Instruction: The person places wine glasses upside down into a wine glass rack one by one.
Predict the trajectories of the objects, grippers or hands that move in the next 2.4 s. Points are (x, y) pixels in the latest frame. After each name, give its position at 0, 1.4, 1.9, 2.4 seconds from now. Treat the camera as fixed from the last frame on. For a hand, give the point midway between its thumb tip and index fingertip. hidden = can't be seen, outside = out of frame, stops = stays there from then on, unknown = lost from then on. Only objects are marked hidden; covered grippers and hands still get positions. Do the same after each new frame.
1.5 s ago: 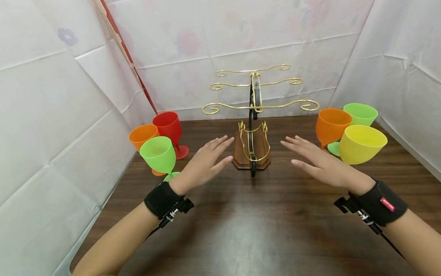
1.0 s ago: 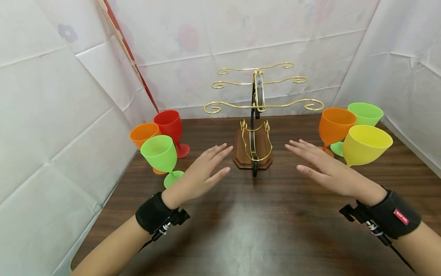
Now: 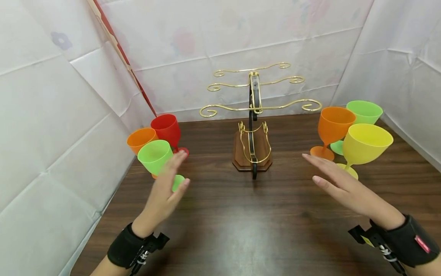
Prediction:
green plastic wine glass: (156, 161) (160, 160) (158, 154) (187, 159)
left hand: (182, 166) (151, 162) (150, 156) (177, 161)
right hand: (303, 167) (304, 169) (303, 169) (293, 170)

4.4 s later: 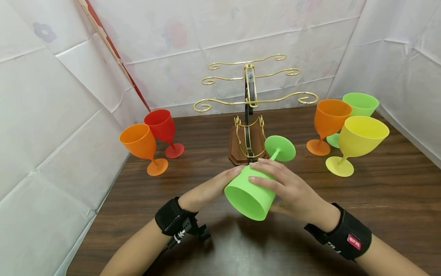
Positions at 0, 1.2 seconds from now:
green plastic wine glass: (254, 189) (256, 167)
right hand: (248, 195) (257, 175)

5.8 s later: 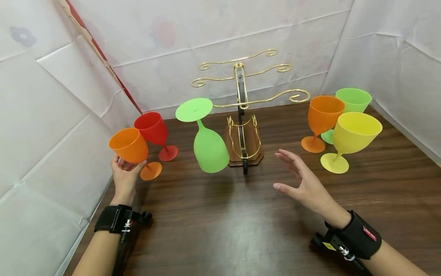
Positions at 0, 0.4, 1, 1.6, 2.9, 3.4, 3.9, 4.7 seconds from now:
orange plastic wine glass: (132, 150) (132, 149) (125, 149) (156, 163) (247, 178) (257, 179) (256, 187) (253, 186)
left hand: (125, 155) (128, 153) (122, 154) (155, 168) (241, 181) (248, 181) (235, 173) (236, 179)
right hand: (272, 168) (271, 170) (271, 169) (269, 171) (257, 179) (251, 180) (255, 183) (270, 177)

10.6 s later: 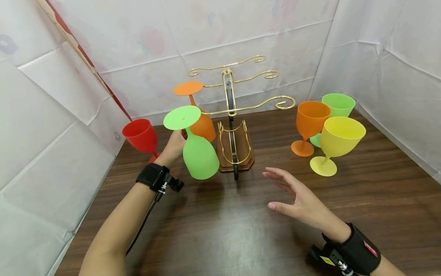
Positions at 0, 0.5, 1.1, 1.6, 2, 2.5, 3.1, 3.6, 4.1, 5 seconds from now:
red plastic wine glass: (143, 139) (143, 139) (143, 139) (143, 139) (143, 137) (146, 135) (142, 136) (148, 161) (160, 180) (224, 185)
left hand: (194, 128) (176, 135) (145, 154) (131, 154) (139, 145) (143, 139) (143, 138) (155, 164) (171, 184) (230, 188)
right hand: (262, 187) (263, 187) (257, 189) (255, 189) (258, 188) (261, 187) (260, 188) (257, 191) (256, 191) (250, 188)

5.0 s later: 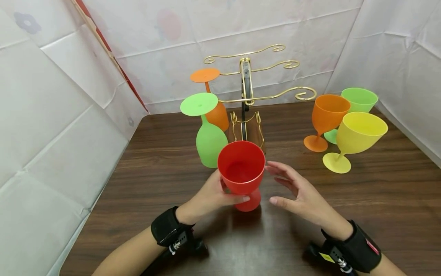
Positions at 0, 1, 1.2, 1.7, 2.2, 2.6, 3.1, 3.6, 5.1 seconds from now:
red plastic wine glass: (242, 175) (261, 180) (259, 183) (257, 184) (253, 177) (255, 171) (252, 172) (251, 171) (174, 143)
left hand: (242, 179) (242, 168) (242, 167) (245, 175) (239, 173) (240, 172) (244, 178) (243, 178) (166, 146)
right hand: (263, 180) (263, 182) (258, 189) (255, 195) (269, 185) (256, 176) (254, 177) (253, 176) (268, 171)

